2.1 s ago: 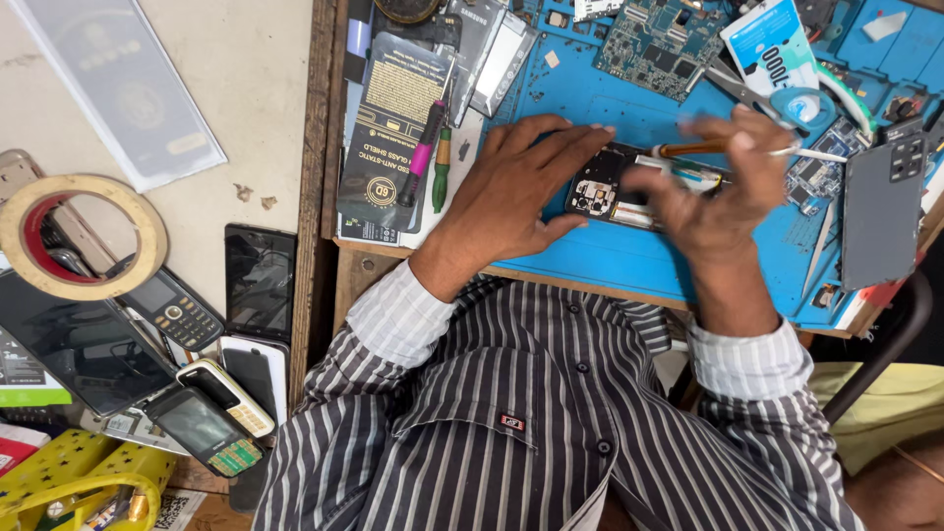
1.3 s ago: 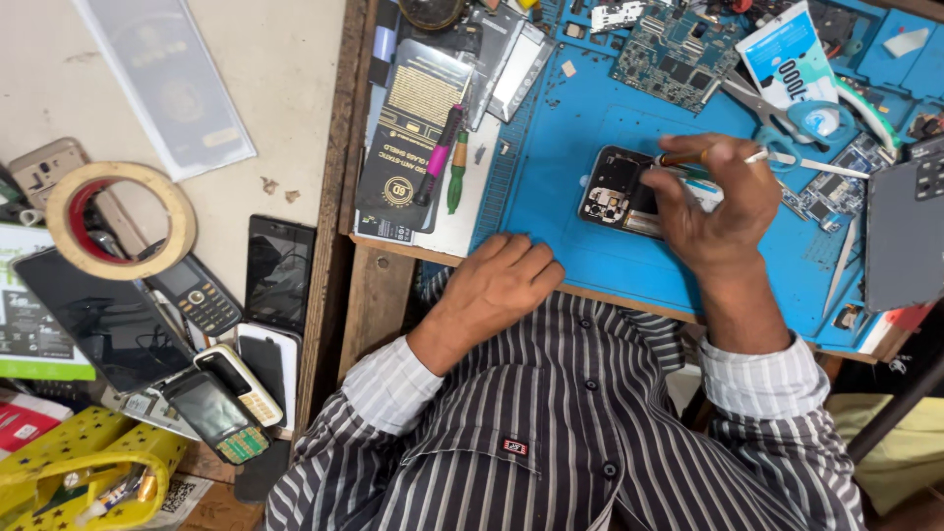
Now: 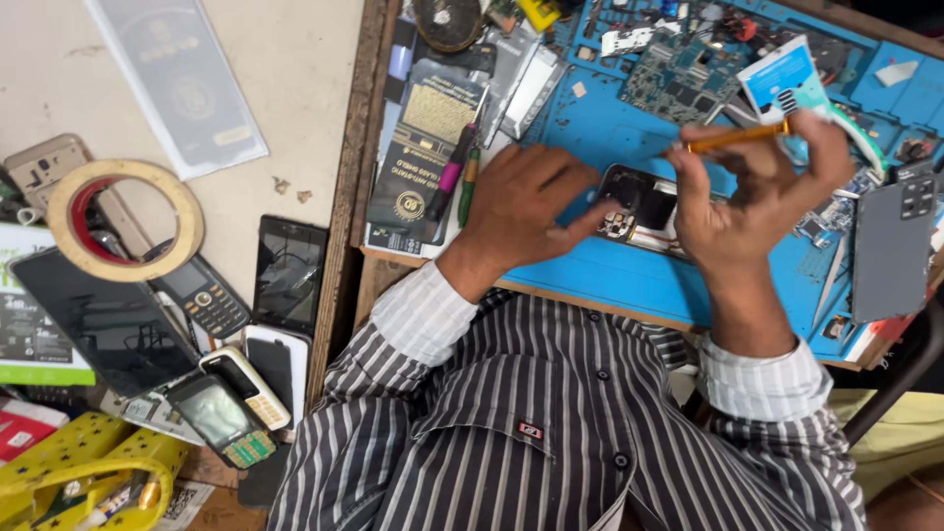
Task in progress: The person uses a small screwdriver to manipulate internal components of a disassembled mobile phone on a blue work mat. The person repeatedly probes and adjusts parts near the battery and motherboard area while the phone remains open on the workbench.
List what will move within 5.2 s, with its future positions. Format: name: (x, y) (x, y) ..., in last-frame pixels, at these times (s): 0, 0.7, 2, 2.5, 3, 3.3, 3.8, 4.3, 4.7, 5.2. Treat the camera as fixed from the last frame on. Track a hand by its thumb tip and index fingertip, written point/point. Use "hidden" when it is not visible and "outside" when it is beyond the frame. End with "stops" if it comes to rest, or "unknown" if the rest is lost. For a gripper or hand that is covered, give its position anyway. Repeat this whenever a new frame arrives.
orange precision screwdriver: (726, 139) (676, 106) (701, 131) (689, 148) (675, 166) (695, 179) (697, 256) (674, 253) (669, 254) (663, 258)
left hand: (606, 213)/(594, 174) (557, 164)/(565, 151) (604, 176)/(600, 166) (602, 178)/(597, 166) (601, 178)/(600, 163) (600, 197)/(614, 153) (602, 256)/(639, 155) (603, 256)/(643, 156) (590, 249)/(645, 164) (595, 245)/(639, 153)
right hand: (678, 143)/(781, 111) (628, 119)/(720, 79) (656, 145)/(763, 110) (642, 162)/(746, 133) (629, 170)/(725, 156) (652, 190)/(749, 184) (657, 258)/(742, 267) (634, 259)/(695, 261) (630, 264)/(711, 251) (626, 268)/(697, 260)

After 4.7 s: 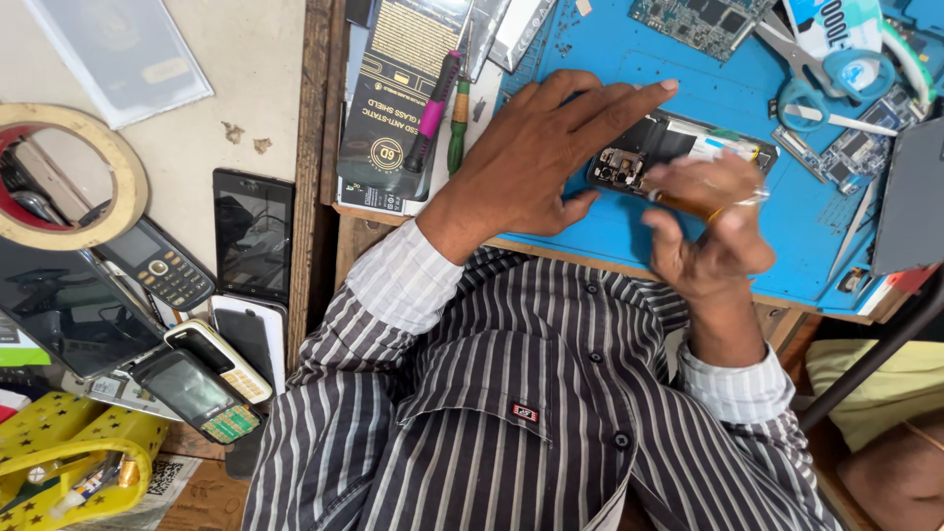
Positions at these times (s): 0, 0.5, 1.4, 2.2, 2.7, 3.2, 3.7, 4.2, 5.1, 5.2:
orange precision screwdriver: (687, 205) (679, 208) (684, 202) (765, 143) (633, 12) (698, 3) outside (719, 48) (712, 119) (707, 119)
left hand: (592, 197)/(665, 92) (598, 193)/(659, 78) (591, 195)/(655, 71) (594, 168)/(599, 96) (523, 118)/(544, 65) (559, 119)/(560, 63) (545, 111)/(527, 24) (588, 122)/(576, 73) (607, 140)/(584, 131) (608, 141)/(585, 131)
right hand: (639, 216)/(740, 201) (634, 220)/(721, 212) (640, 211)/(732, 202) (689, 146)/(824, 118) (592, 36)/outside (635, 20)/outside (592, 7)/outside (664, 69)/(803, 16) (660, 127)/(807, 93) (655, 132)/(795, 96)

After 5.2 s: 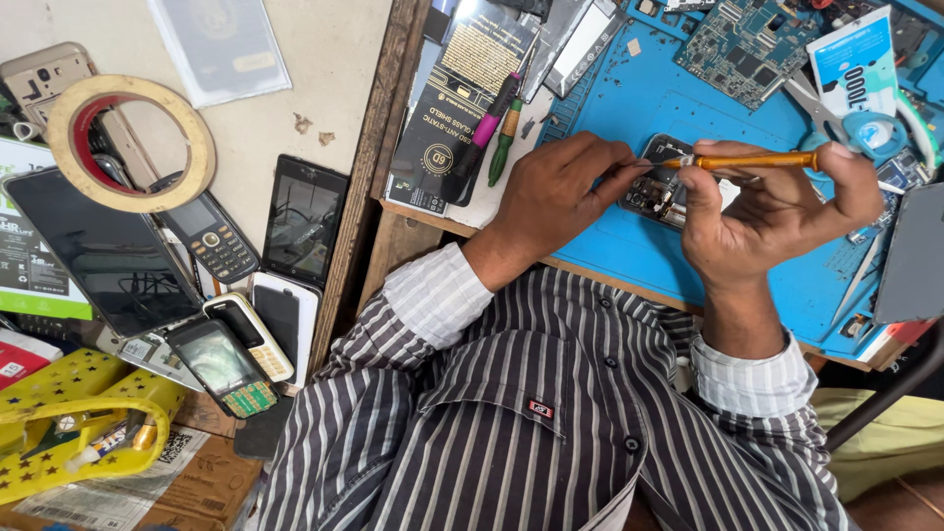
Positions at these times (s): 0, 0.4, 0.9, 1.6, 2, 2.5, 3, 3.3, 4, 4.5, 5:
orange precision screwdriver: (736, 161) (739, 166) (729, 169) (729, 173) (719, 224) (692, 218) (679, 220) (672, 216) (643, 231) (653, 222) (667, 216)
left hand: (642, 173)/(623, 162) (642, 175)/(624, 161) (641, 176)/(628, 160) (647, 194)/(638, 164) (630, 236)/(668, 130) (631, 230)/(664, 127) (633, 226)/(666, 130) (633, 227)/(661, 127) (631, 225)/(653, 112) (626, 229)/(658, 112) (617, 231)/(658, 118)
right hand: (686, 169)/(815, 147) (687, 171)/(795, 138) (680, 177)/(804, 165) (679, 182)/(798, 174) (676, 226)/(774, 232) (647, 222)/(729, 226) (639, 222)/(712, 229) (637, 220)/(700, 219) (617, 231)/(677, 228) (624, 222)/(683, 215) (630, 218)/(692, 215)

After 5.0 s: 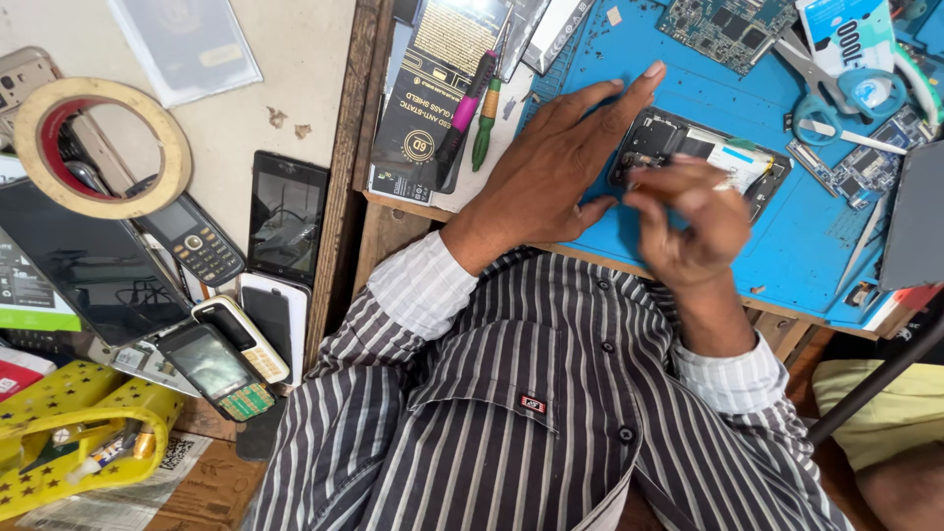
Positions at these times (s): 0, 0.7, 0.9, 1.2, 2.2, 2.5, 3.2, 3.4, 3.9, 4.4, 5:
orange precision screwdriver: (659, 187) (788, 124) (748, 41) (690, 19) (712, 68) (714, 73) (714, 88) (717, 87) (735, 105) (722, 123) (734, 115)
left hand: (610, 206)/(646, 81) (616, 200)/(628, 114) (584, 156)/(583, 135) (574, 136)/(565, 132) (609, 128)/(605, 106) (611, 142)/(608, 112) (608, 136)/(608, 112) (608, 132)/(603, 98) (613, 142)/(609, 115) (613, 141)/(608, 116) (618, 145)/(616, 106)
right hand: (621, 191)/(685, 185) (712, 132)/(848, 111) (705, 56)/(831, 20) (641, 33)/outside (683, 83)/(787, 33) (679, 93)/(789, 43) (672, 97)/(792, 68) (678, 97)/(798, 68) (688, 117)/(819, 92) (668, 130)/(794, 115) (682, 120)/(812, 102)

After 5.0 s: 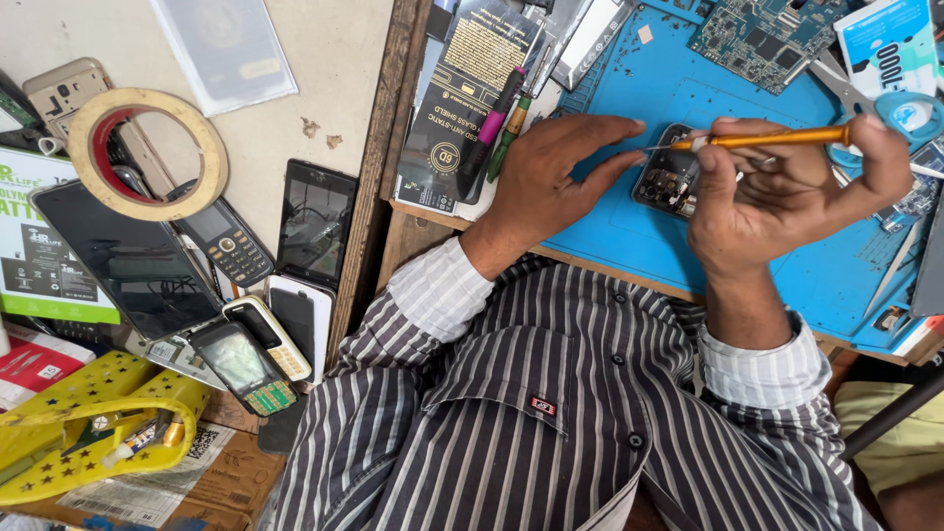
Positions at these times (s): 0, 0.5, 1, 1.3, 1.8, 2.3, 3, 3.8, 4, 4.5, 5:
orange precision screwdriver: (755, 140) (757, 139) (692, 157) (671, 161) (658, 168) (757, 128) (734, 158) (725, 161) (732, 159) (718, 170) (711, 171)
left hand: (639, 163)/(639, 126) (636, 159)/(633, 142) (629, 156)/(624, 143) (622, 157)/(621, 148) (615, 162)/(625, 155) (632, 162)/(636, 144) (632, 158)/(633, 145) (638, 168)/(635, 148) (639, 170)/(633, 151) (637, 164)/(634, 150) (635, 163)/(630, 149)
right hand: (704, 142)/(834, 132) (715, 141)/(852, 126) (654, 151)/(655, 153) (647, 152)/(658, 150) (649, 160)/(657, 163) (755, 138)/(729, 151) (684, 161)/(796, 153) (676, 168)/(789, 160) (683, 162)/(796, 154) (672, 167)/(778, 174) (670, 169)/(768, 179)

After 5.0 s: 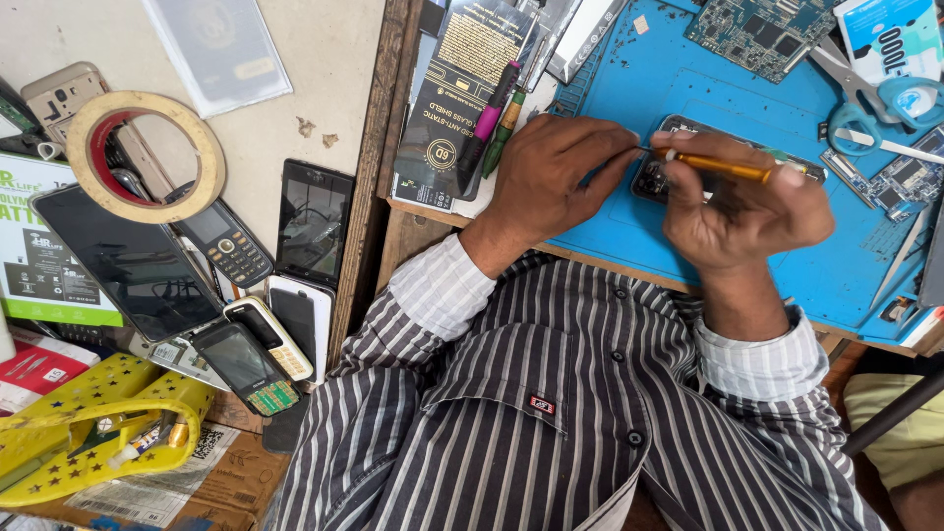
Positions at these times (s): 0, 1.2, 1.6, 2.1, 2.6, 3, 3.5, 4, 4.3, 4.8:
orange precision screwdriver: (711, 164) (738, 173) (732, 170) (684, 186) (698, 181) (704, 178) (690, 187) (678, 189) (685, 188) (699, 178)
left hand: (635, 157)/(629, 142) (642, 218)/(654, 127) (642, 216)/(656, 126) (638, 214)/(660, 109) (643, 210)/(667, 104) stops
right hand: (670, 162)/(768, 171) (704, 172)/(793, 166) (699, 170)/(786, 160) (649, 194)/(713, 189) (653, 196)/(733, 173) (666, 192)/(741, 176) (665, 187)/(720, 183) (646, 189)/(712, 179) (649, 190)/(711, 186) (654, 188)/(729, 171)

